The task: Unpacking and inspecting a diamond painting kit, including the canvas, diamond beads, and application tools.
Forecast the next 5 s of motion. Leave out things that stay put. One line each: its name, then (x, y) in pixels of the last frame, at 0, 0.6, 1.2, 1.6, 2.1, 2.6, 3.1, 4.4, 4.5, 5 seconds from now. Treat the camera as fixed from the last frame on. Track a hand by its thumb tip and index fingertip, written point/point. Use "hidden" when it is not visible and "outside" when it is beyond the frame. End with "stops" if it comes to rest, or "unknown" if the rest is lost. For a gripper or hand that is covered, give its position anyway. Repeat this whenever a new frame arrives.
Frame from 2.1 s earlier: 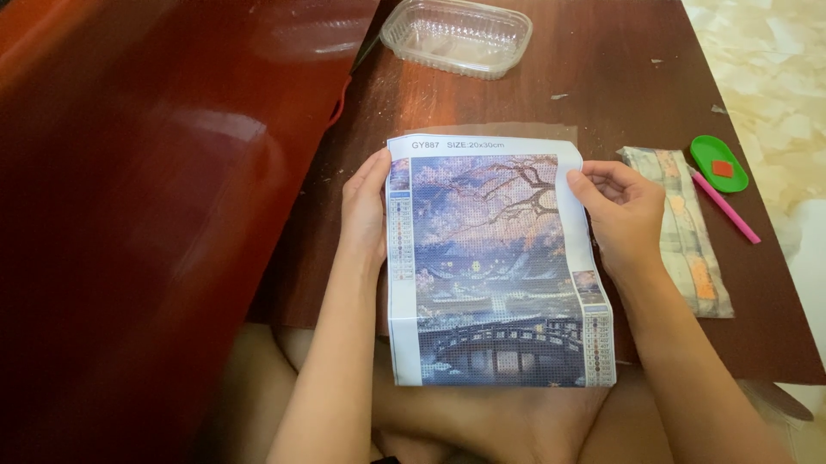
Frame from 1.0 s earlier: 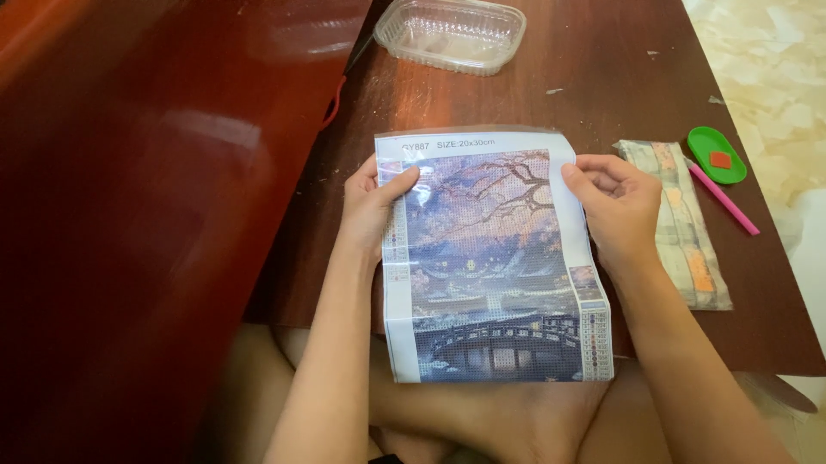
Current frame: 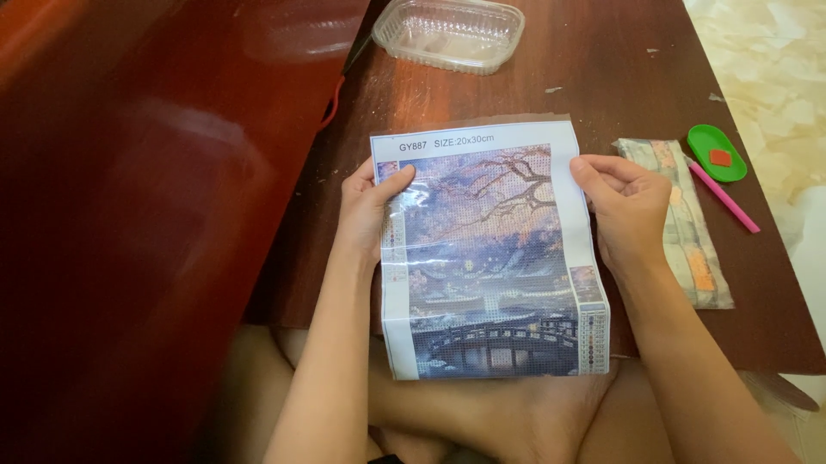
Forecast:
left hand: (411, 172)/(402, 160) (372, 146)/(396, 154) (355, 146)/(391, 146) (357, 148)/(392, 147) (359, 147)/(392, 146) (359, 147)/(392, 145) (358, 145)/(390, 146) (354, 144)/(392, 140) stops

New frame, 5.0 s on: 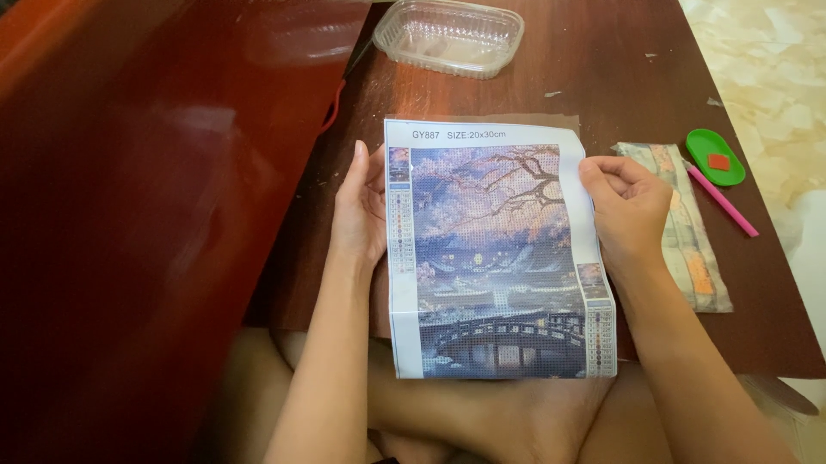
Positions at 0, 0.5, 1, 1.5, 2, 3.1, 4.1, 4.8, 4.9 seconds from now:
diamond painting canvas: (494, 246) (497, 248) (496, 247) (495, 238) (495, 239) (496, 240) (497, 242) (483, 263) (482, 266)
left hand: (358, 151)/(392, 144) (365, 153)/(398, 150) (378, 159)/(396, 154) (391, 189)/(405, 147) (390, 200)/(408, 149) (390, 218)/(408, 142) (392, 218)/(410, 142) (405, 191)/(388, 152) (404, 194)/(385, 155)
right hand: (586, 163)/(587, 163) (588, 164)/(589, 165) (586, 165)/(586, 166) (591, 167)/(587, 164) (592, 166)/(588, 163) (596, 166)/(594, 163) (600, 168)/(597, 166) (588, 185)/(587, 185) (586, 187)/(584, 187)

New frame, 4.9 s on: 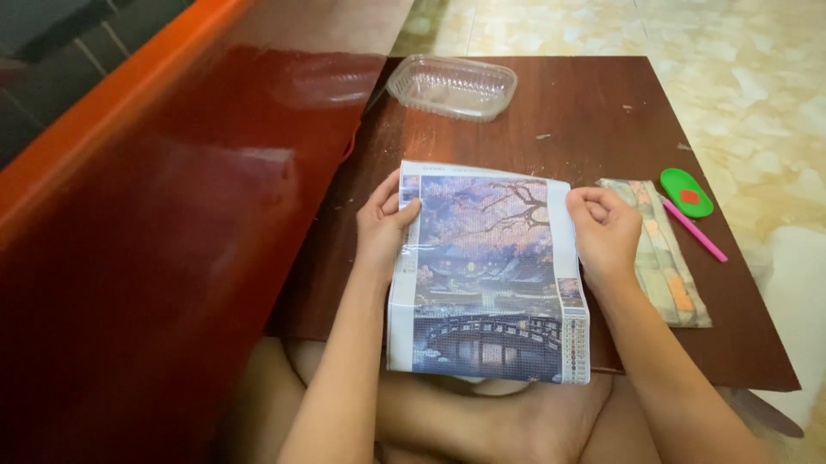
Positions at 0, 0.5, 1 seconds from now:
diamond painting canvas: (487, 267) (468, 258) (498, 257)
plastic bag of diamond bead packets: (656, 251) (618, 235) (615, 200)
left hand: (417, 203)/(399, 171) (401, 206)/(388, 160) (453, 199)/(433, 158)
right hand: (576, 196)/(575, 196) (620, 226)/(638, 210) (627, 215)/(640, 207)

